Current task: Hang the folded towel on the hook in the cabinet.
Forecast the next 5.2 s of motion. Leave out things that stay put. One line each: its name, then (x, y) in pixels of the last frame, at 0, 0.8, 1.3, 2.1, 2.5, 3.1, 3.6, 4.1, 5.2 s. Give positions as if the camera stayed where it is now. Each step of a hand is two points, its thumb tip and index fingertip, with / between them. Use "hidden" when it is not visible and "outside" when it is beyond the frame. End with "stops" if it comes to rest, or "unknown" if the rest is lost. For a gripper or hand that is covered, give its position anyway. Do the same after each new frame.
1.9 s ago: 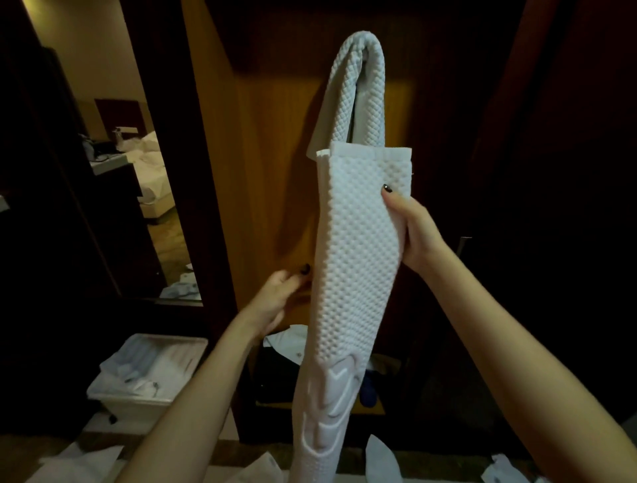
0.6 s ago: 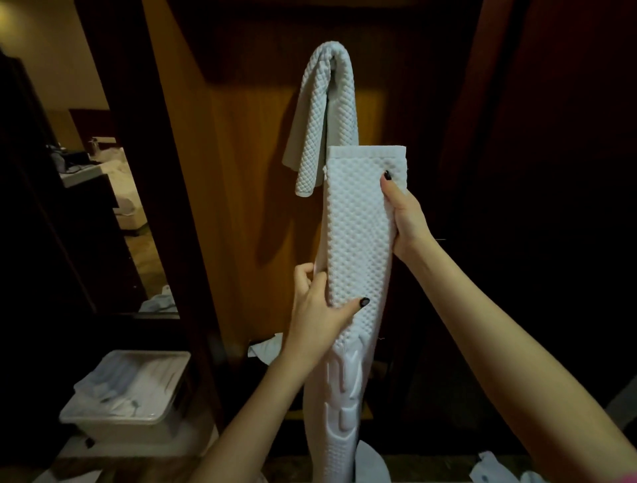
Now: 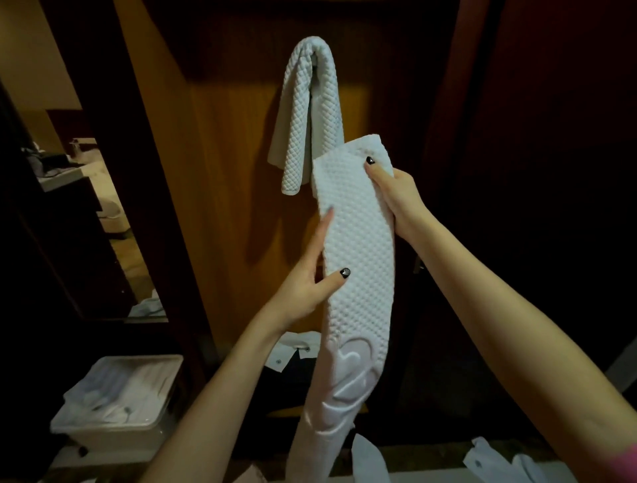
white waffle-textured towel with embossed logo: (353, 309) (325, 335) (350, 368) (365, 348) (375, 356) (364, 349) (339, 342) (333, 322) (303, 274)
left hand: (352, 269)/(341, 211) (281, 240)/(276, 232) (315, 296)/(333, 307) (339, 306)/(353, 311) (350, 334)/(352, 359) (343, 337)/(334, 345) (304, 325)/(313, 325) (326, 327)/(302, 345) (290, 274)/(295, 275)
right hand: (363, 164)/(357, 176) (341, 256)/(337, 251) (373, 246)/(352, 250) (385, 222)/(362, 227) (386, 217)/(367, 224) (394, 214)/(372, 220) (376, 212)/(355, 215) (350, 201)/(344, 205) (386, 185)/(392, 188)

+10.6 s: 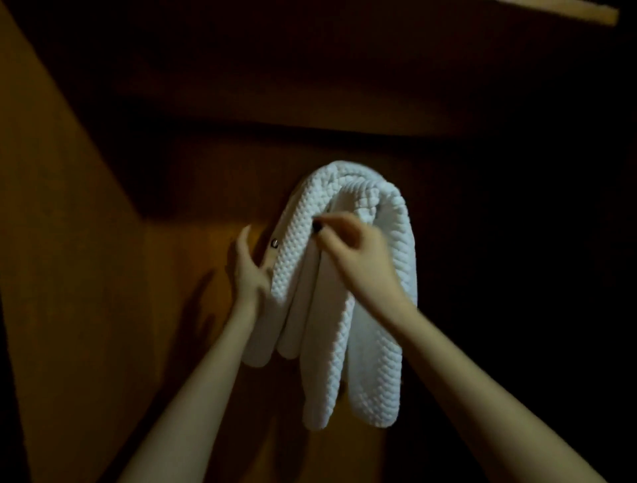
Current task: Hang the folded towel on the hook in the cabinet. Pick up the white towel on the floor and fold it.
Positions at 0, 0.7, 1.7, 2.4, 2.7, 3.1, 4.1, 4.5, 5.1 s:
white waffle-textured towel with embossed logo: (299, 229) (399, 205) (440, 226) hidden hidden hidden hidden hidden hidden
left hand: (271, 248)/(248, 232) (301, 196)/(303, 186) (299, 241)/(299, 230) (274, 440)/(269, 397) outside unknown
right hand: (318, 228)/(310, 220) (364, 182)/(367, 193) (384, 211)/(373, 210) (389, 444)/(397, 403) outside unknown

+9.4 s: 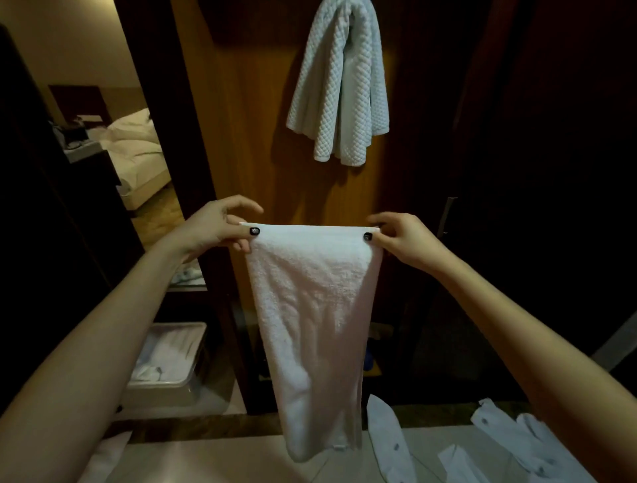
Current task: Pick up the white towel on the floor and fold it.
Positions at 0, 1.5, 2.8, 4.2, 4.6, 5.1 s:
plain white terry towel: (317, 334) (340, 331) (356, 270) (309, 227) (307, 225) (290, 204)
left hand: (259, 232)/(262, 218) (344, 245)/(326, 245) (337, 183)/(337, 176) (287, 85)/(283, 82) (287, 77)/(281, 89) (241, 54)/(241, 62)
right hand: (366, 233)/(363, 221) (366, 239)/(367, 244) (382, 117)/(386, 116) (334, 216)/(350, 231) (318, 248)/(351, 263) (316, 276)/(325, 291)

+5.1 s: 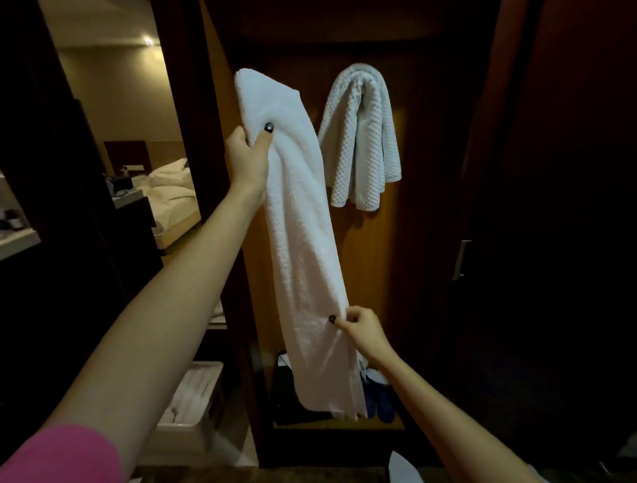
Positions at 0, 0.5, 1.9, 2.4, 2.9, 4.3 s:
plain white terry towel: (307, 249) (320, 257) (318, 263) (356, 214) (371, 128) (384, 125)
left hand: (269, 130)/(268, 136) (250, 141)/(250, 142) (228, 149)/(226, 142) (263, 154)/(256, 148) (281, 104)/(274, 104) (305, 118)/(316, 129)
right hand: (330, 317)/(339, 332) (365, 296)/(376, 309) (338, 282)/(364, 291) (395, 222)/(406, 234) (411, 118)/(417, 129) (371, 85)/(369, 94)

